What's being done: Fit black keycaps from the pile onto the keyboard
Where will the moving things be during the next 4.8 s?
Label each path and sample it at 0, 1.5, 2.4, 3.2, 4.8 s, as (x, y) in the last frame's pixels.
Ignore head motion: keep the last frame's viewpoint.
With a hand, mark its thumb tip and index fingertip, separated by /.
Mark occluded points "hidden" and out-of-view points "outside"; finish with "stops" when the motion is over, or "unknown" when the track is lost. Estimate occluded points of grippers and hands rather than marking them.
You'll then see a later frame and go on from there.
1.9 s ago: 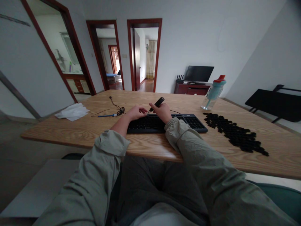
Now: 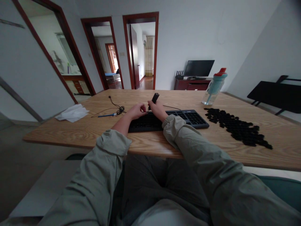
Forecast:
black handheld keycap tool: (154, 100) (141, 98) (207, 98) (238, 124) (152, 98)
left hand: (147, 114)/(145, 112) (141, 110)/(144, 111) (141, 111)/(143, 110) (140, 110)/(141, 110) (143, 113)/(144, 111)
right hand: (149, 101)/(149, 106) (137, 100)/(139, 104) (196, 100)/(201, 104) (226, 126)/(230, 124) (148, 101)/(148, 101)

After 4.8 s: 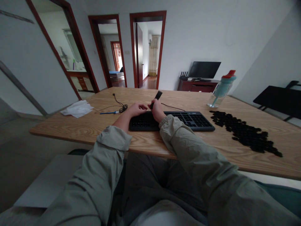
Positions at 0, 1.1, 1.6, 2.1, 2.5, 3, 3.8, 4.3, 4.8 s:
black handheld keycap tool: (157, 98) (156, 99) (148, 97) (145, 97) (156, 101) (160, 111) (230, 106) (158, 99) (158, 103)
left hand: (147, 112)/(148, 110) (142, 109)/(143, 109) (143, 111)/(145, 113) (143, 110)/(146, 111) (141, 111)/(145, 111) (142, 111)/(144, 111) (142, 110)/(145, 111) (140, 106)/(142, 108) (138, 109)/(140, 110)
right hand: (152, 101)/(153, 101) (149, 99)/(151, 102) (142, 99)/(144, 103) (140, 99)/(143, 102) (152, 105)/(152, 104) (161, 114)/(162, 114) (217, 110)/(216, 109) (151, 94)/(149, 103) (149, 105)/(151, 110)

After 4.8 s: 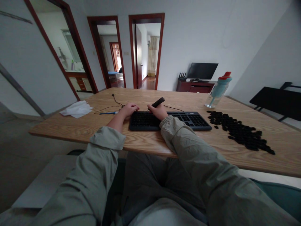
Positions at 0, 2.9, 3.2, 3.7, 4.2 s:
black handheld keycap tool: (157, 104) (138, 114) (137, 116) (214, 119) (203, 107)
right hand: (148, 106)/(150, 111) (140, 118)/(137, 116) (141, 118)/(139, 117) (213, 122)/(214, 124) (201, 113)/(204, 114)

